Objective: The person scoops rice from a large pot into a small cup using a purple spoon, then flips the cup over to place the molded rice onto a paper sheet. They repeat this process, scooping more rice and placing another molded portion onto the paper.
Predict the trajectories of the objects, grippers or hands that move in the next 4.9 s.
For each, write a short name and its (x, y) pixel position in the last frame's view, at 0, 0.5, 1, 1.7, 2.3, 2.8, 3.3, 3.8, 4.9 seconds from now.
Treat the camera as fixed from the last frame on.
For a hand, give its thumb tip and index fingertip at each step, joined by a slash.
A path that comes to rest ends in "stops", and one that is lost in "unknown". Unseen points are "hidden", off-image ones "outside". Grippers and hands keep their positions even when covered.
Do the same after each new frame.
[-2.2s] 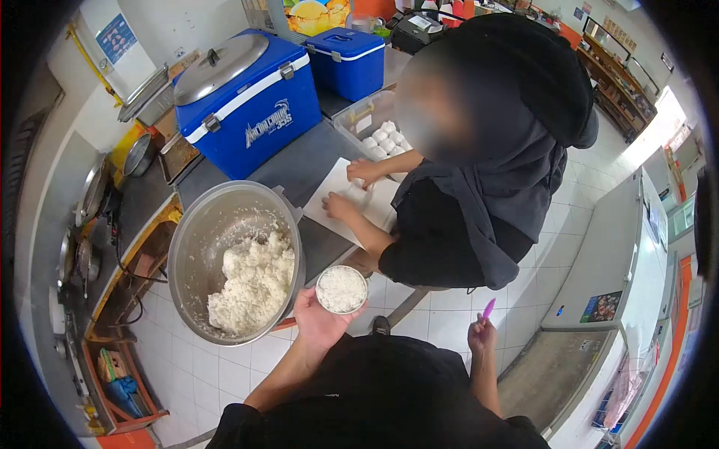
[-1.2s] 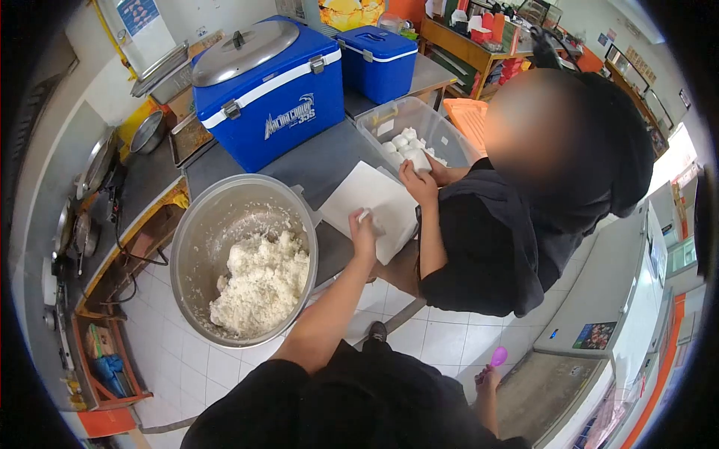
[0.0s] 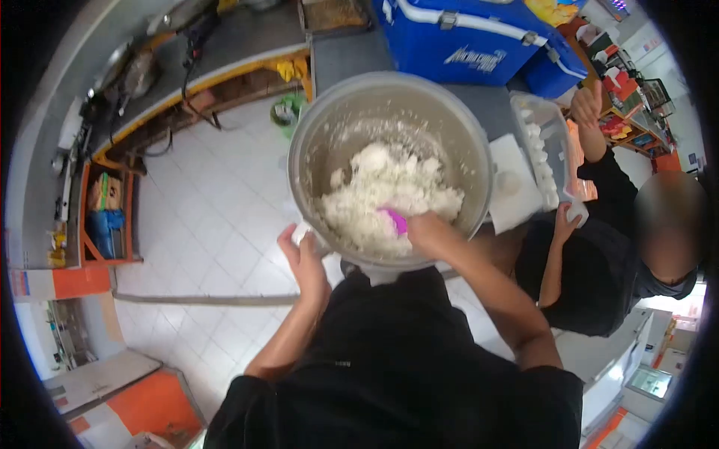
small white cup: (308, 239) (292, 214) (350, 186) (347, 192) (320, 188) (292, 193) (330, 191) (341, 193) (325, 185)
purple plastic rice spoon: (399, 222) (385, 211) (425, 170) (387, 188) (395, 202) (370, 230) (346, 198) (372, 197) (374, 180)
left hand: (308, 236)/(298, 225) (293, 218)/(283, 196) (326, 184)/(354, 164) (331, 192)/(337, 170) (289, 179)/(310, 165) (264, 178)/(287, 172) (320, 187)/(326, 170) (328, 197)/(333, 169) (295, 190)/(313, 159)
right hand: (409, 227)/(395, 211) (395, 219)/(405, 219) (436, 197)/(434, 199) (406, 211)/(395, 223) (412, 215)/(414, 210) (386, 237)/(379, 230) (364, 231)/(361, 214) (389, 214)/(394, 227) (385, 212)/(383, 209)

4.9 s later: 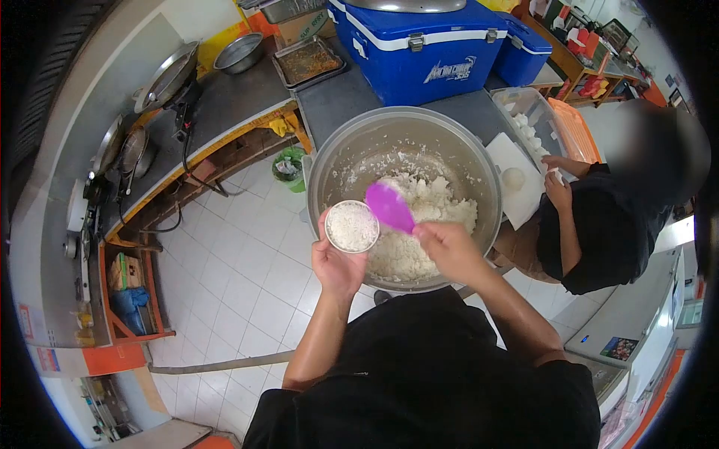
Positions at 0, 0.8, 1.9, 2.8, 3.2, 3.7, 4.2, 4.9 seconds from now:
small white cup: (352, 227) (356, 243) (519, 265) (540, 260) (541, 252) stops
purple plastic rice spoon: (395, 212) (447, 219) (519, 316) (551, 316) (556, 322) (549, 311) (538, 308) (538, 311)
left hand: (325, 237)/(334, 206) (328, 239)/(356, 223) (500, 241)/(529, 243) (524, 239)/(551, 244) (524, 231)/(550, 240) (515, 232)/(544, 236) (512, 235)/(542, 241) (520, 232)/(546, 240)
right hand: (412, 238)/(410, 236) (456, 241)/(455, 247) (521, 320)/(524, 324) (551, 322)/(550, 326) (555, 326)/(551, 332) (549, 316)/(547, 322) (538, 315)/(538, 320) (539, 316)/(538, 324)

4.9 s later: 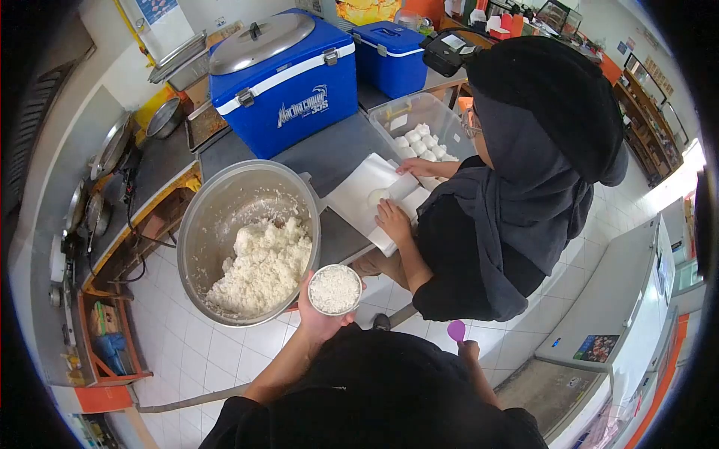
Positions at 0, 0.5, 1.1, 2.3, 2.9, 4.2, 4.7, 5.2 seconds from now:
small white cup: (335, 290) (334, 290) (325, 287) (332, 286) (353, 199) (173, 259) (166, 290) (93, 415)
purple plastic rice spoon: (457, 335) (456, 332) (449, 338) (449, 340) (446, 340) (328, 282) (204, 253) (242, 241)
left hand: (306, 272)/(351, 275) (308, 272)/(350, 273) (297, 270)/(339, 269) (308, 267)/(345, 270) (329, 189)/(361, 179) (149, 255)/(159, 236) (160, 292)/(157, 271) (89, 419)/(86, 411)
right hand: (457, 340)/(460, 348) (454, 338)/(459, 346) (448, 343)/(451, 349) (446, 345)/(450, 351) (444, 348)/(447, 354) (338, 296)/(332, 295) (202, 277)/(202, 264) (251, 253)/(253, 243)

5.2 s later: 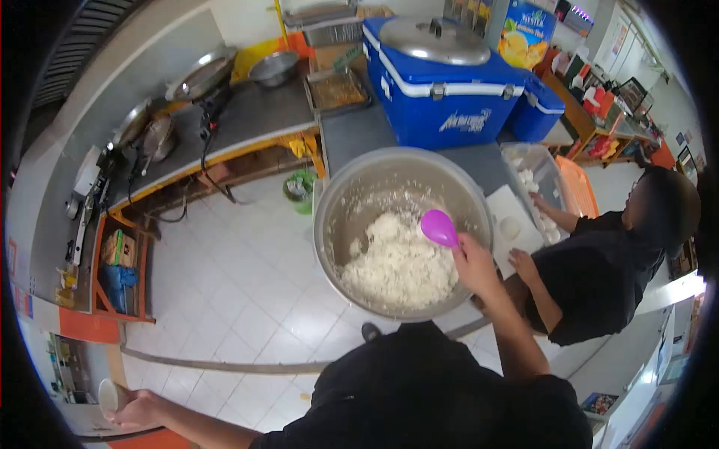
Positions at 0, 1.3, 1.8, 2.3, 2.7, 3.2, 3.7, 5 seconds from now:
small white cup: (112, 400) (393, 266) (380, 249) (373, 255) (356, 256) (318, 280) (354, 273) (369, 255)
purple plastic rice spoon: (444, 232) (400, 246) (400, 258) (391, 258) (406, 245) (402, 287) (412, 248) (394, 250)
left hand: (106, 407)/(100, 392) (377, 254)/(393, 247) (367, 250)/(369, 236) (364, 256)/(363, 237) (336, 248)/(344, 238) (288, 263)/(315, 260) (329, 256)/(349, 256) (344, 245)/(355, 238)
right hand: (456, 247)/(455, 238) (426, 253)/(429, 252) (408, 280)/(408, 279) (409, 271)/(409, 280) (422, 255)/(428, 259) (419, 292)/(418, 289) (429, 261)/(424, 258) (410, 270)/(404, 253)

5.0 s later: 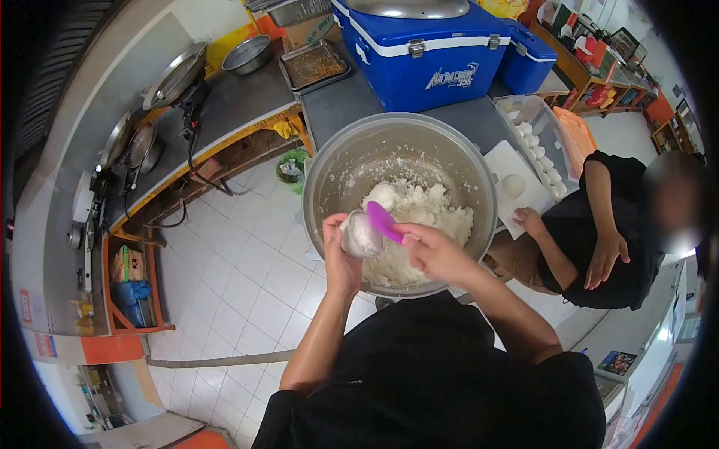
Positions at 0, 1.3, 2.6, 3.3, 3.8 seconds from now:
small white cup: (361, 233) (269, 286) (343, 287) (348, 288) (354, 289)
purple plastic rice spoon: (386, 226) (423, 222) (630, 130) (616, 116) (516, 133)
left hand: (332, 227)/(343, 217) (239, 295)/(241, 270) (310, 263)/(337, 234) (313, 264)/(343, 236) (321, 266)/(346, 239)
right hand: (406, 246)/(398, 227) (428, 256)/(442, 208) (612, 123)/(626, 125) (587, 105)/(610, 111) (488, 162)/(510, 135)

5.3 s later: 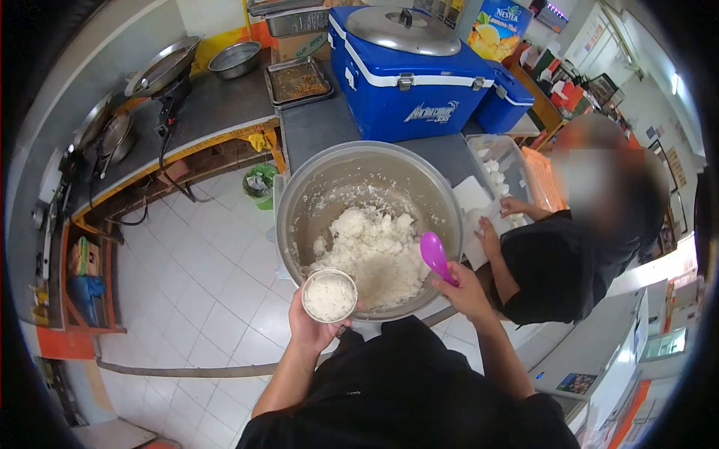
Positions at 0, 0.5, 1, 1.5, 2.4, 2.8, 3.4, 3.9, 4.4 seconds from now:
small white cup: (329, 296) (431, 294) (493, 290) (502, 291) (491, 256) (473, 252) (483, 211) (401, 263) (307, 301)
purple plastic rice spoon: (437, 259) (472, 316) (497, 359) (499, 341) (502, 351) (501, 361) (496, 360) (477, 284) (386, 270)
left hand: (304, 282)/(338, 271) (408, 268)/(442, 266) (479, 266)/(500, 268) (491, 268)/(511, 271) (482, 244)/(501, 244) (463, 248)/(476, 241) (492, 213)/(487, 200) (397, 267)/(385, 249) (306, 300)/(291, 291)
right hand: (434, 283)/(436, 271) (477, 325)/(474, 321) (495, 364)/(496, 367) (498, 346)/(498, 347) (501, 358)/(500, 360) (500, 367)/(499, 368) (495, 364)/(495, 365) (490, 294)/(485, 288) (408, 282)/(404, 278)

